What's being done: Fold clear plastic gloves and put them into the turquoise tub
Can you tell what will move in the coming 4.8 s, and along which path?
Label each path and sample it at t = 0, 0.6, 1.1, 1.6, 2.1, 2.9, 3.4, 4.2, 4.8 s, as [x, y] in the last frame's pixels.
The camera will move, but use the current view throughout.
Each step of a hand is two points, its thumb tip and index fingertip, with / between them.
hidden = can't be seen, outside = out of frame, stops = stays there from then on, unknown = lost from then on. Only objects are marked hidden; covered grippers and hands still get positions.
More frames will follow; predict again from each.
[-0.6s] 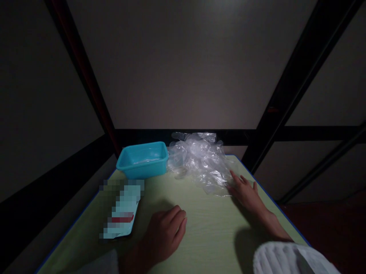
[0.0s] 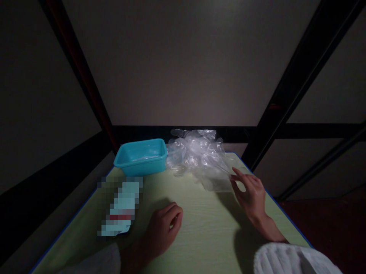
clear plastic glove: [216, 172] [205, 230] [204, 240] [205, 242] [198, 246] [192, 249] [194, 253] [197, 254] [198, 241]
left hand: [180, 215]/[182, 225] [181, 204]/[178, 196] [185, 223]/[184, 200] [184, 228]/[188, 204] [175, 222]/[184, 213] [167, 213]/[186, 204] [178, 228]/[197, 226] [169, 229]/[198, 220] [173, 210]/[185, 200]
right hand: [234, 179]/[229, 169] [225, 208]/[216, 202] [219, 197]/[215, 200] [220, 197]/[213, 198] [215, 203]/[209, 204] [209, 207]/[202, 206] [205, 217]/[195, 197] [210, 212]/[206, 197] [219, 196]/[209, 192]

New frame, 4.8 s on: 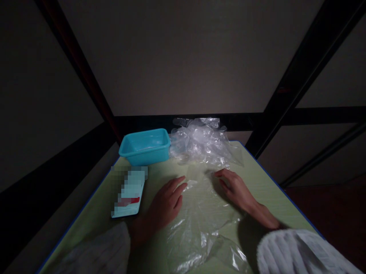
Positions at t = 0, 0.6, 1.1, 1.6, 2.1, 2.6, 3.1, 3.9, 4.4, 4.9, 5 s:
clear plastic glove: [203, 221] [203, 219] [203, 219] [202, 225] stops
left hand: [178, 195]/[189, 186] [179, 199]/[189, 191] [189, 215]/[197, 197] [193, 245]/[205, 212] [190, 216]/[193, 208] [189, 216]/[196, 203] [187, 215]/[190, 200] [189, 213]/[196, 195] [189, 214]/[195, 194] [188, 213]/[195, 193] [186, 208]/[192, 190]
right hand: [223, 182]/[213, 178] [222, 188]/[207, 185] [224, 190]/[213, 192] [222, 189]/[209, 186] [207, 193]/[196, 179] [206, 191]/[194, 182] [210, 200]/[196, 184] [209, 195]/[195, 183] [210, 194]/[197, 182] [211, 194]/[199, 182] [214, 191]/[202, 180]

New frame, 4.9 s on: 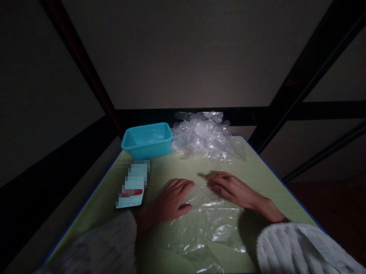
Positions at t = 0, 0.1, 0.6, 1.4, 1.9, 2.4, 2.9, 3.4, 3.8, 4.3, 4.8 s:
clear plastic glove: [204, 219] [204, 219] [204, 217] [202, 203] stops
left hand: [190, 205]/[197, 186] [188, 201]/[194, 183] [178, 184]/[183, 176] [180, 184]/[185, 173] [190, 190]/[194, 175] [190, 190]/[195, 175] [190, 189]/[196, 175] [190, 189]/[195, 175] [189, 189]/[194, 173] [189, 190]/[194, 175] [188, 186]/[193, 173]
right hand: [213, 187]/[201, 176] [217, 185]/[204, 174] [225, 182]/[214, 177] [224, 186]/[211, 182] [222, 187]/[210, 187] [201, 193]/[194, 177] [201, 192]/[196, 178] [206, 192]/[201, 179] [213, 185]/[206, 169] stops

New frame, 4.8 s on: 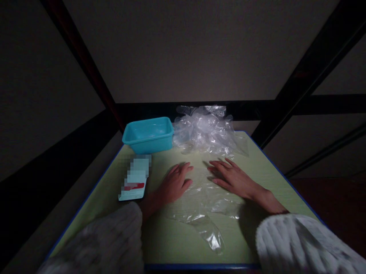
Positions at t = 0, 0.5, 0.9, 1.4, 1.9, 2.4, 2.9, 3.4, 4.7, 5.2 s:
left hand: [189, 180]/[194, 167] [189, 180]/[194, 166] [189, 181]/[194, 167] [189, 180]/[195, 167] [185, 183]/[194, 173] [185, 217]/[185, 224] [185, 216]/[187, 221] [186, 217]/[186, 220] [183, 221]/[188, 228] [181, 207]/[188, 209]
right hand: [212, 180]/[206, 166] [214, 179]/[207, 163] [214, 178]/[207, 163] [214, 178]/[207, 163] [214, 188]/[205, 179] [217, 254]/[218, 245] [224, 239]/[220, 250] [213, 203]/[212, 210] [216, 195]/[202, 190] [223, 191]/[209, 184]

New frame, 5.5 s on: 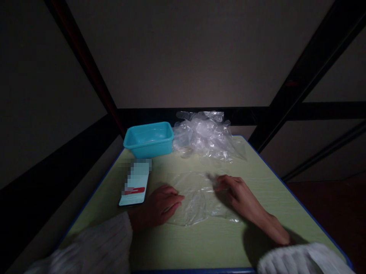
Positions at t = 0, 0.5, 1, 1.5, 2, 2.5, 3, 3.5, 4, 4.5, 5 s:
clear plastic glove: [200, 198] [200, 199] [197, 205] [199, 211] [199, 213] [199, 214] [202, 212] [203, 211] [203, 212] [205, 212] [206, 212]
left hand: [177, 202]/[184, 201] [179, 210]/[185, 206] [187, 238]/[195, 227] outside/[214, 264] [174, 193]/[181, 190] [176, 196]/[183, 195] [178, 200]/[186, 198] [176, 196]/[186, 192] [178, 198]/[185, 199] stops
right hand: [230, 194]/[215, 184] [227, 190]/[219, 190] [226, 192]/[212, 186] [222, 197]/[202, 184] [228, 192]/[209, 183] [227, 190]/[209, 181] [227, 193]/[206, 180] [230, 195]/[207, 179] [228, 193]/[208, 183] [227, 196]/[206, 181] [224, 192]/[206, 184]

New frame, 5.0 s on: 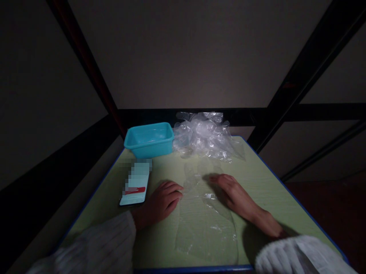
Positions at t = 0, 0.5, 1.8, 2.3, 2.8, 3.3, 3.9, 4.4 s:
right hand: [224, 191]/[206, 184] [215, 200]/[206, 206] [215, 202]/[198, 201] [228, 210]/[215, 213] [258, 239]/[247, 238] [247, 238]/[227, 232] [240, 231]/[224, 222] [234, 224]/[218, 216]

